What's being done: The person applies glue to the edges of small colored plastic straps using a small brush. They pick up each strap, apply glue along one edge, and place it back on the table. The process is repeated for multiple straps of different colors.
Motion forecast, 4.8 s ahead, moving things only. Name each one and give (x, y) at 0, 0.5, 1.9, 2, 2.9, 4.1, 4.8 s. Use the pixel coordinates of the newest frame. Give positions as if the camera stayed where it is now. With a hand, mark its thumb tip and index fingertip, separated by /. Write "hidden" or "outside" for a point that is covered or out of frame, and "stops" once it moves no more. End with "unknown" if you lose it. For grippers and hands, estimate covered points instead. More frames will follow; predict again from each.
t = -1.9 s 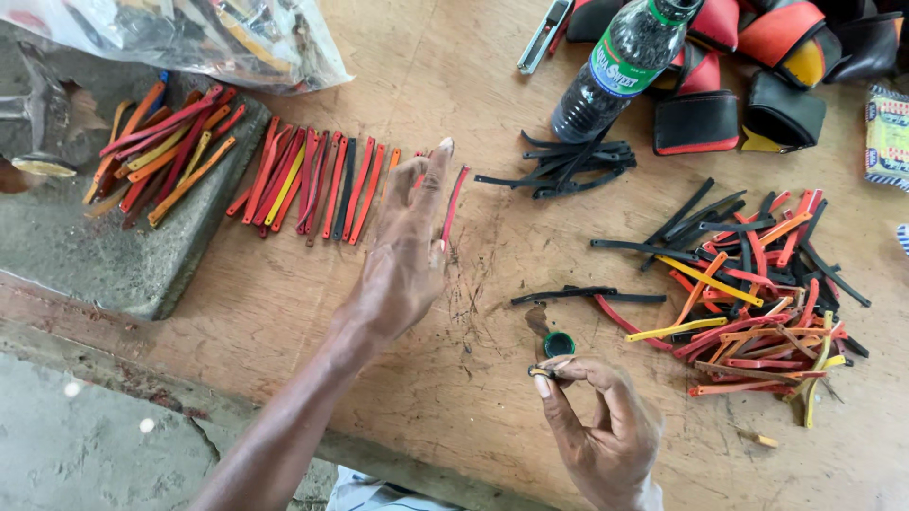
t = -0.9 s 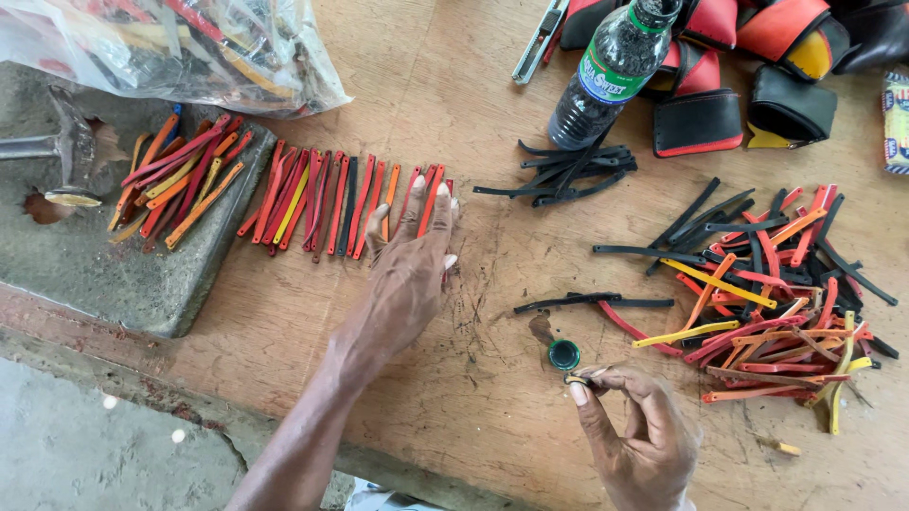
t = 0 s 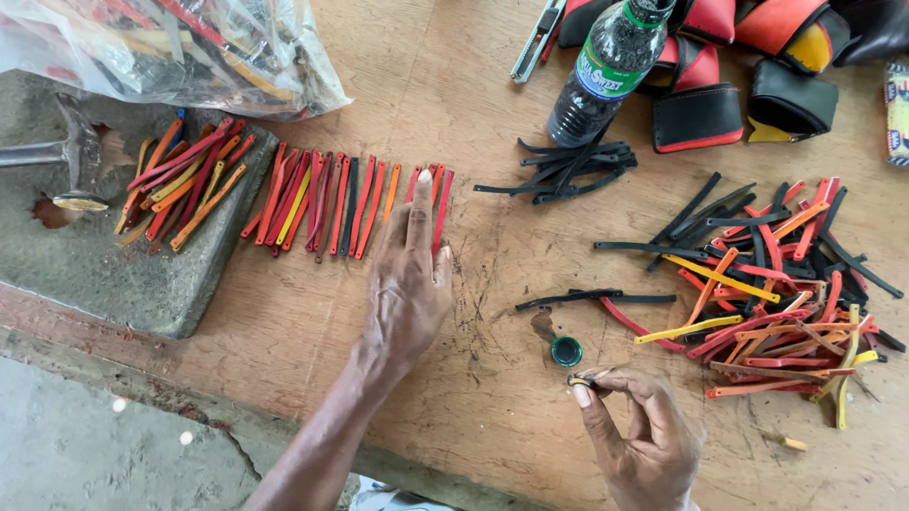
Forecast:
small yellowish glue applicator: (579, 380) (583, 380) (598, 395) (598, 397) (604, 389) (616, 387) (622, 386)
red strap: (440, 220) hidden (471, 230) stops
pair of black straps: (592, 295) (592, 295) (592, 295) (600, 290) (585, 273) hidden hidden
small bunch of black straps: (700, 214) (700, 214) (700, 214) (700, 214) (700, 214) (700, 214) (667, 227)
left hand: (445, 255)/(411, 176) (427, 247)/(445, 165) (586, 301)/(609, 255) (587, 293)/(620, 240) (577, 280)/(612, 208) (587, 204)/(607, 160) (643, 235)/(660, 209)
right hand: (584, 395)/(603, 380) (589, 394)/(607, 379) (601, 410)/(621, 399) (601, 410)/(619, 397) (604, 402)/(626, 390) (614, 397)/(637, 385) (621, 397)/(647, 386)

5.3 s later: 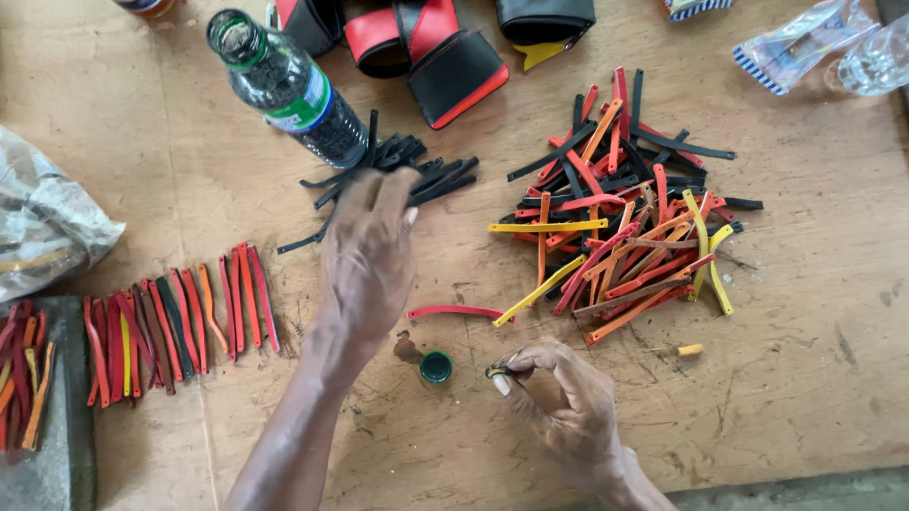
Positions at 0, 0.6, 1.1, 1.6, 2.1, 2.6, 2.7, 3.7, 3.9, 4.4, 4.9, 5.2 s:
small yellowish glue applicator: (497, 370) (499, 372) (510, 354) (486, 326) (454, 330) (446, 335) (443, 338) (455, 359) (454, 359) (457, 353) (431, 348) (429, 360)
red strap: (460, 309) (485, 320) (437, 293) (403, 340) (396, 365) (398, 370) (385, 379) (372, 409) (372, 414) (381, 421) (393, 428) (392, 428)
left hand: (401, 212)/(411, 179) (464, 308)/(479, 297) (431, 299)/(441, 292) (435, 332)/(444, 320) (436, 353)/(441, 343) (435, 353)/(443, 347) (433, 354)/(441, 343) (405, 370)/(406, 347) (403, 381)/(402, 350) (409, 384)/(410, 352) (418, 386)/(426, 351) (421, 387)/(428, 352)
right hand: (502, 385)/(517, 366) (502, 384)/(511, 367) (518, 370)/(518, 354) (495, 338)/(497, 320) (462, 343)/(461, 318) (451, 345)/(454, 322) (447, 349)/(450, 329) (468, 365)/(454, 348) (466, 369)/(449, 344) (467, 357)/(456, 338) (440, 358)/(444, 341) (434, 366)/(441, 350)

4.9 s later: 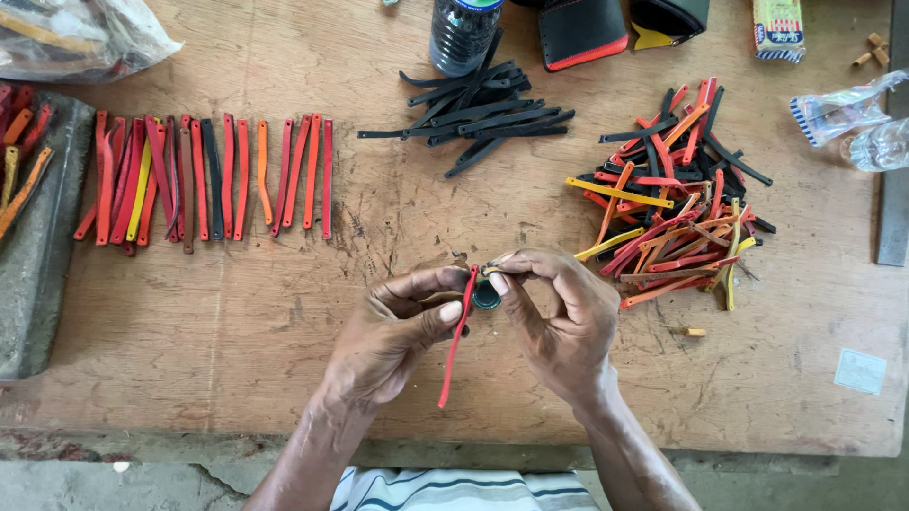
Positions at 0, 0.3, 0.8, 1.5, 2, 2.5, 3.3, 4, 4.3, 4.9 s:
small yellowish glue applicator: (491, 270) (487, 280) (487, 269) (500, 265) (482, 289) (489, 282) (473, 296) (471, 294) (471, 314) (473, 304)
red strap: (457, 336) (461, 336) (460, 338) (466, 335) (463, 326) (463, 325) (461, 312) (462, 301) (462, 292) (462, 281)
left hand: (449, 308)/(457, 277) (455, 309)/(463, 277) (455, 309)/(463, 279) (460, 310)/(466, 278) (458, 303)/(461, 272) (454, 301)/(454, 270) (448, 301)/(449, 264) (449, 309)/(448, 254) (453, 313)/(450, 244) (461, 318)/(454, 234)
right hand: (497, 282)/(509, 265) (490, 288)/(505, 272) (496, 279)/(509, 265) (509, 282)/(521, 264) (489, 301)/(501, 286) (498, 296)/(510, 278) (481, 308)/(490, 290) (477, 306)/(488, 288) (478, 326)/(490, 308) (479, 316)/(491, 300)

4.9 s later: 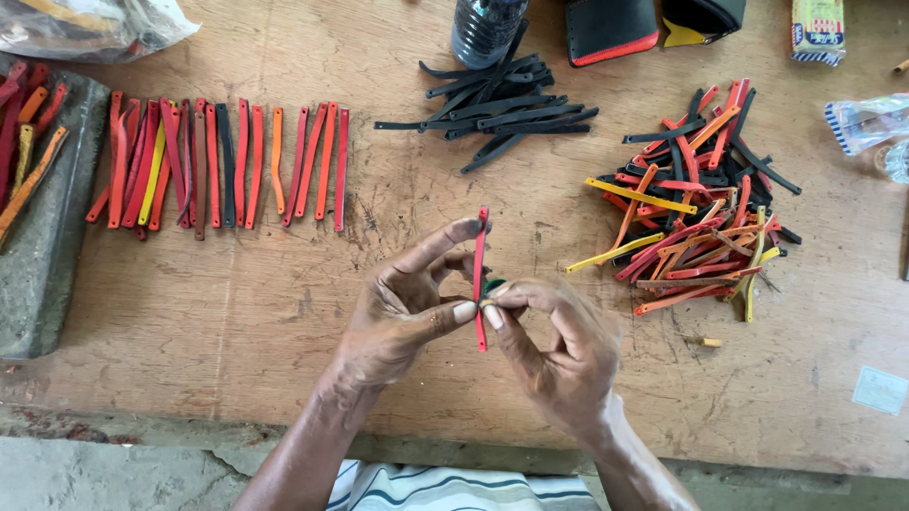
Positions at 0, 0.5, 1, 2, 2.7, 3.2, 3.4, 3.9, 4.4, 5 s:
small yellowish glue applicator: (489, 302) (489, 303) (495, 304) (487, 320) (487, 320) (483, 337) (483, 325) (495, 323) (523, 306) (499, 293)
red strap: (479, 278) (478, 274) (482, 274) (471, 267) (466, 261) (462, 260) (463, 260) (462, 258) (429, 271) (396, 303)
left hand: (476, 316)/(472, 230) (477, 325)/(473, 222) (480, 327)/(479, 224) (470, 326)/(465, 213) (472, 332)/(455, 204) (467, 325)/(448, 203) (469, 331)/(451, 207) (467, 324)/(449, 203) (442, 330)/(415, 230) (406, 350)/(364, 258)
right hand: (494, 314)/(507, 299) (496, 314)/(509, 298) (503, 316)/(514, 295) (494, 334)/(505, 313) (495, 332)/(507, 315) (489, 345)/(501, 328) (491, 338)/(504, 320) (500, 332)/(515, 324) (528, 315)/(536, 303) (506, 298)/(505, 276)

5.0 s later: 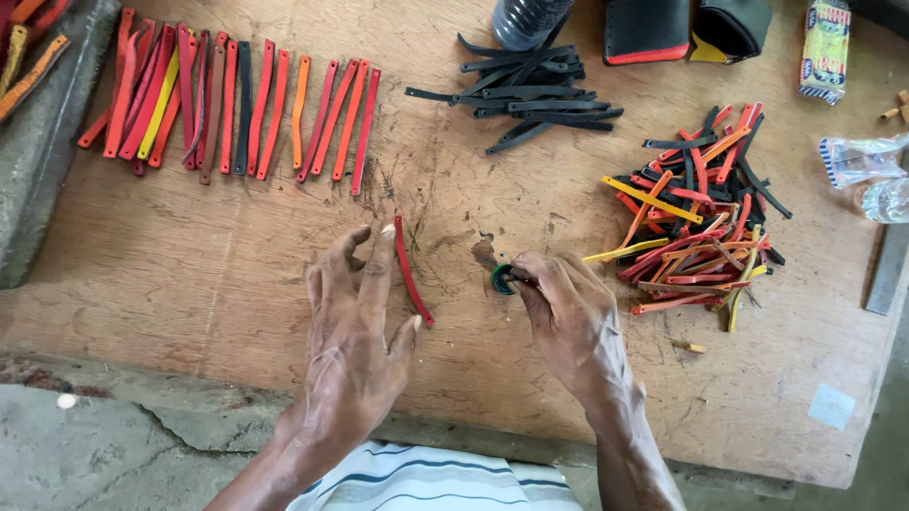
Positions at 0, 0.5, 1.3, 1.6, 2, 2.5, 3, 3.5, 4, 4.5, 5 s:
small yellowish glue applicator: (510, 277) (519, 275) (511, 291) (514, 288) (514, 286) (519, 274) (507, 269) (498, 277) (494, 282) (508, 262) (502, 257)
red strap: (406, 275) (421, 288) (445, 307) (441, 310) (490, 291) (468, 329) (468, 326) (465, 326) (467, 321) (473, 305) (476, 303)
left hand: (408, 325)/(381, 225) (409, 315)/(426, 309) (485, 311)/(488, 297) (483, 313)/(486, 302) (489, 301)/(491, 287) (480, 288)/(484, 275) (475, 282)/(480, 273) (468, 273)/(478, 264) (469, 271)/(477, 264) (470, 274)/(461, 254) (475, 285)/(475, 246)
right hand: (516, 283)/(520, 260) (521, 280)/(531, 262) (515, 302)/(531, 275) (518, 300)/(533, 270) (519, 300)/(537, 275) (523, 286)/(548, 266) (508, 280)/(528, 266) (502, 285)/(521, 274) (497, 292)/(516, 278) (514, 279)/(524, 261) (510, 271)/(522, 249)

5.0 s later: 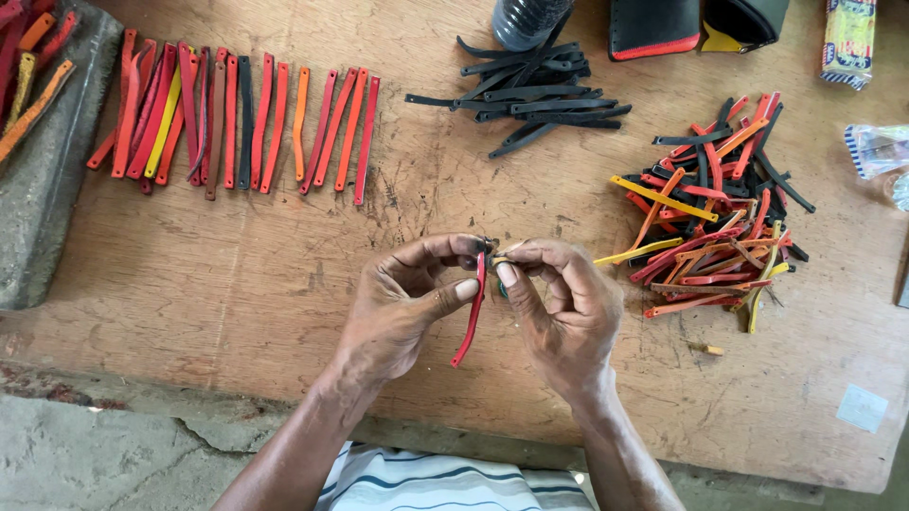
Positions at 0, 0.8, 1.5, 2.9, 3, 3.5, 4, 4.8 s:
small yellowish glue applicator: (500, 260) (487, 290) (490, 283) (489, 320) (488, 332) (488, 319) (489, 313) (496, 327)
red strap: (474, 307) (472, 304) (479, 300) (479, 286) (480, 285) (478, 278) (476, 273) (470, 269)
left hand: (473, 289)/(472, 249) (466, 287)/(470, 243) (470, 298)/(471, 232) (474, 316)/(470, 213) (476, 322)/(477, 211) (478, 321)/(466, 203) (479, 336)/(461, 198) (478, 337)/(453, 191)
right hand: (508, 273)/(520, 251) (493, 299)/(508, 285) (497, 295)/(507, 277) (496, 332)/(508, 318) (497, 341)/(510, 330) (493, 331)/(507, 317) (496, 327)/(511, 311) (499, 335)/(513, 323)

